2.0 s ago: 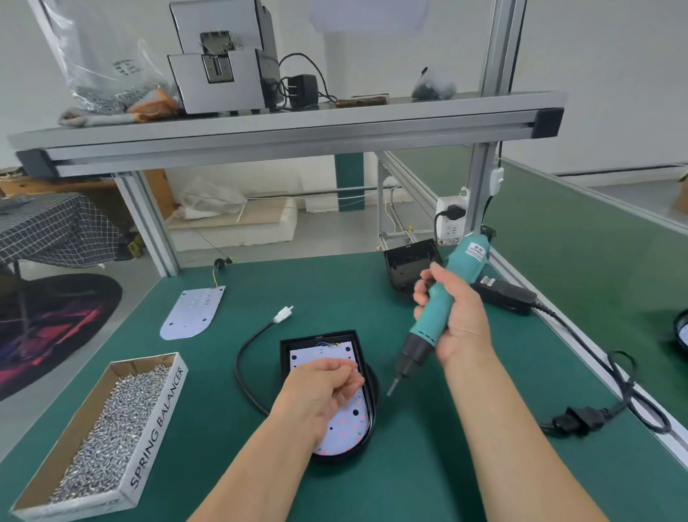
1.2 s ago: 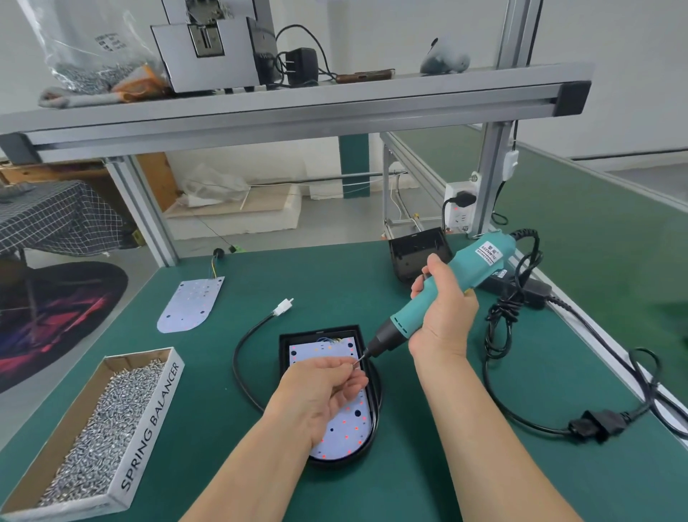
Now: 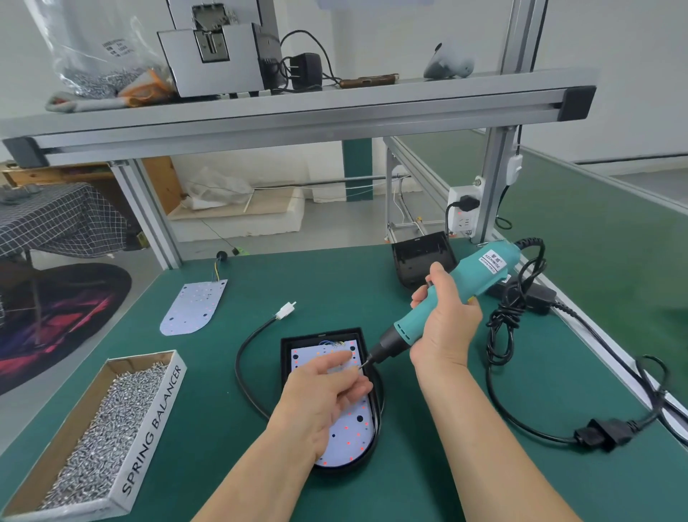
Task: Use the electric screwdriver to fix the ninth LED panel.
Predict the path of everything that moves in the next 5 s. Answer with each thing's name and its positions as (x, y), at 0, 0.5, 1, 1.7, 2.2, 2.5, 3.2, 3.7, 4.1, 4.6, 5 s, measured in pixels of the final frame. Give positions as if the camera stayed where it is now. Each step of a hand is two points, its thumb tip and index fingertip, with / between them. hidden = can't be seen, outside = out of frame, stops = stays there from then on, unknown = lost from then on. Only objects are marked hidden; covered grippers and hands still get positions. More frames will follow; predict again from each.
teal electric screwdriver: (445, 298) (456, 283) (394, 268) (383, 270) (376, 264) (380, 268) (482, 311) (473, 328) (475, 330) (488, 334) (496, 341)
left hand: (354, 372)/(352, 359) (346, 361)/(330, 361) (346, 360)/(328, 363) (349, 359)/(334, 365) (348, 360)/(332, 365) (349, 360)/(335, 363) (320, 382)/(339, 368) (326, 408)/(337, 406) (326, 387)/(334, 407) (335, 417)/(345, 416) (338, 421)/(335, 414)
right hand: (430, 266)/(439, 280) (439, 249)/(448, 265) (368, 246)/(378, 269) (355, 251)/(372, 274) (346, 253)/(361, 272) (352, 251)/(365, 271) (462, 269)/(474, 295) (444, 279)/(448, 308) (442, 278)/(453, 309) (452, 279)/(452, 308) (459, 282)/(462, 311)

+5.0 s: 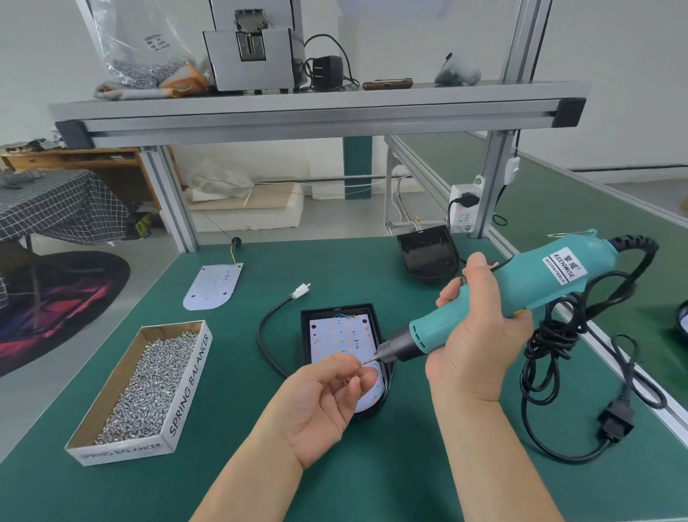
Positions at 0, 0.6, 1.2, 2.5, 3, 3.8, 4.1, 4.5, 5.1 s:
teal electric screwdriver: (499, 295) (500, 297) (511, 296) (498, 290) (422, 286) (390, 293) (377, 292) (409, 291) (464, 289)
left hand: (361, 372)/(358, 368) (368, 369)/(369, 372) (368, 377)/(375, 369) (345, 351)/(350, 349) (344, 357)/(310, 363) (342, 354)/(313, 366) (343, 355)/(311, 364) (346, 353)/(314, 364) (305, 350)/(312, 347)
right hand: (470, 252)/(474, 270) (470, 252)/(478, 270) (485, 255)/(492, 279) (475, 252)/(483, 273) (387, 263)/(394, 289) (359, 274)/(375, 299) (345, 277)/(365, 307) (374, 266)/(379, 290) (456, 256)/(458, 274)

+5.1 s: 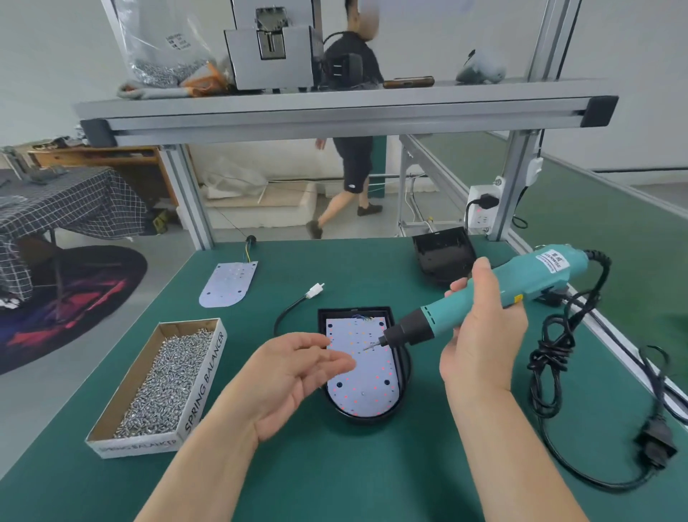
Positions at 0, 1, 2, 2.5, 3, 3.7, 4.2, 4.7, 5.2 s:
teal electric screwdriver: (486, 295) (501, 288) (497, 293) (509, 307) (515, 298) (473, 239) (397, 247) (389, 247) (392, 250)
assembled lamp with white LED panel: (361, 364) (361, 364) (361, 364) (361, 364) (361, 364) (390, 371) stops
left hand: (320, 352)/(327, 349) (360, 367)/(367, 360) (368, 376)/(372, 365) (372, 359)/(385, 347) (375, 359)/(361, 322) (382, 357)/(376, 360) (375, 351)/(367, 363) stops
right hand: (479, 261)/(480, 279) (480, 256)/(487, 267) (472, 262)/(477, 278) (504, 273)/(506, 281) (506, 264)/(513, 275) (445, 220)/(450, 228) (375, 235)/(386, 252) (369, 236)/(381, 251) (368, 242)/(382, 256)

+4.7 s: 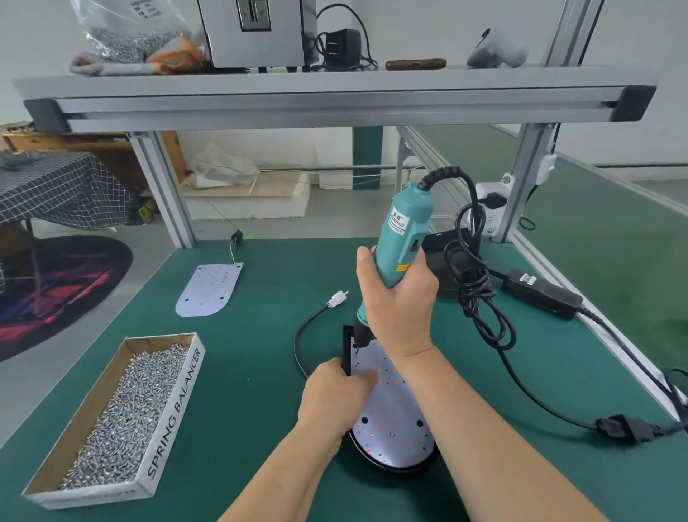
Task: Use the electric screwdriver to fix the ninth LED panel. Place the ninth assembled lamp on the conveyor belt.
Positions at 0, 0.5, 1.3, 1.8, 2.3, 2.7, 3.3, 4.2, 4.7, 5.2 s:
teal electric screwdriver: (391, 262) (394, 264) (528, 316) (510, 349) (521, 352) stops
assembled lamp with white LED panel: (388, 398) (388, 398) (389, 393) (375, 392) (373, 390) (376, 378) (409, 434) (437, 366) (629, 303) hidden
left hand: (372, 373)/(361, 383) (370, 373)/(360, 384) (371, 374)/(361, 382) (342, 363)/(335, 378) (341, 362)/(335, 373) (354, 343)/(361, 352) (404, 380)/(416, 381) (395, 302)/(401, 321) (355, 355)/(370, 371) unknown
right hand: (367, 247)/(380, 262) (366, 252)/(381, 268) (522, 277)/(527, 293) (496, 340)/(532, 326) (404, 376)/(439, 344) (399, 377)/(429, 343) (512, 302)/(441, 322) (458, 360)/(456, 346) (647, 319)/(648, 316) unknown

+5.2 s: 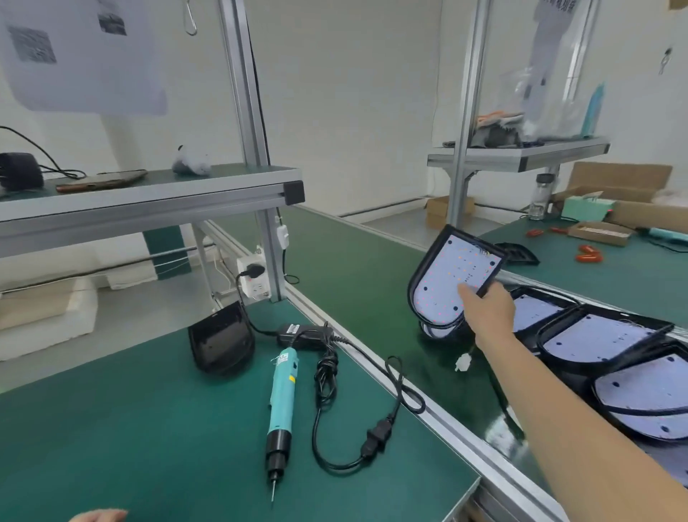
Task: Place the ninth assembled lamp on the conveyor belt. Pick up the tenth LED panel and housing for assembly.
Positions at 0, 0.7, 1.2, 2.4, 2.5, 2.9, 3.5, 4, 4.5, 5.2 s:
empty black lamp housing: (221, 339) (221, 339) (221, 339) (155, 409) (140, 431) (118, 453) (112, 451) (108, 456) (106, 493) outside

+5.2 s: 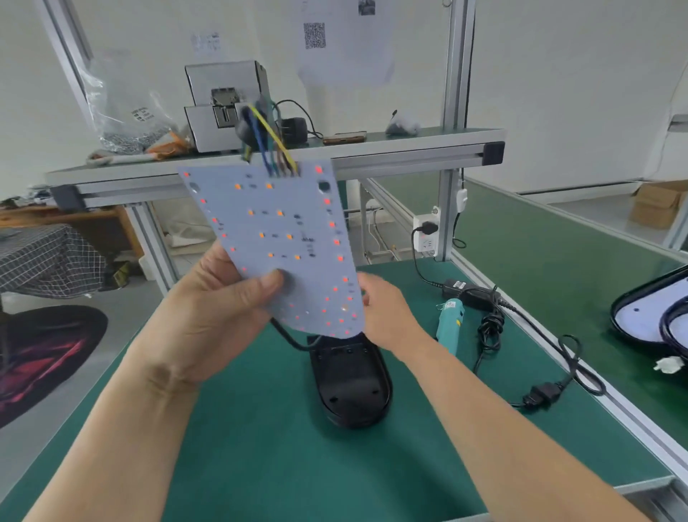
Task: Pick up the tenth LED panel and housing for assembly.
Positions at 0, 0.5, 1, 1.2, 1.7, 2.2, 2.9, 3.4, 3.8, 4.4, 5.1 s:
empty black lamp housing: (351, 380) (351, 380) (351, 380) (351, 380) (354, 367) (345, 352) (325, 322) (300, 295) (340, 333) (364, 347) (344, 344)
white LED panel with cable: (284, 243) (264, 270) (253, 285) (300, 355) (318, 370) (304, 355) (284, 329) (252, 312) (291, 340) (317, 356) (298, 352)
right hand: (337, 300)/(330, 283) (317, 350)/(317, 337) (390, 248)/(383, 255) (376, 281)/(369, 289) (393, 292)/(386, 296) (393, 261)/(389, 267) (364, 259)/(342, 265) (372, 320)/(371, 330) (342, 216)/(333, 233) (317, 241)/(312, 240) (326, 300)/(333, 301)

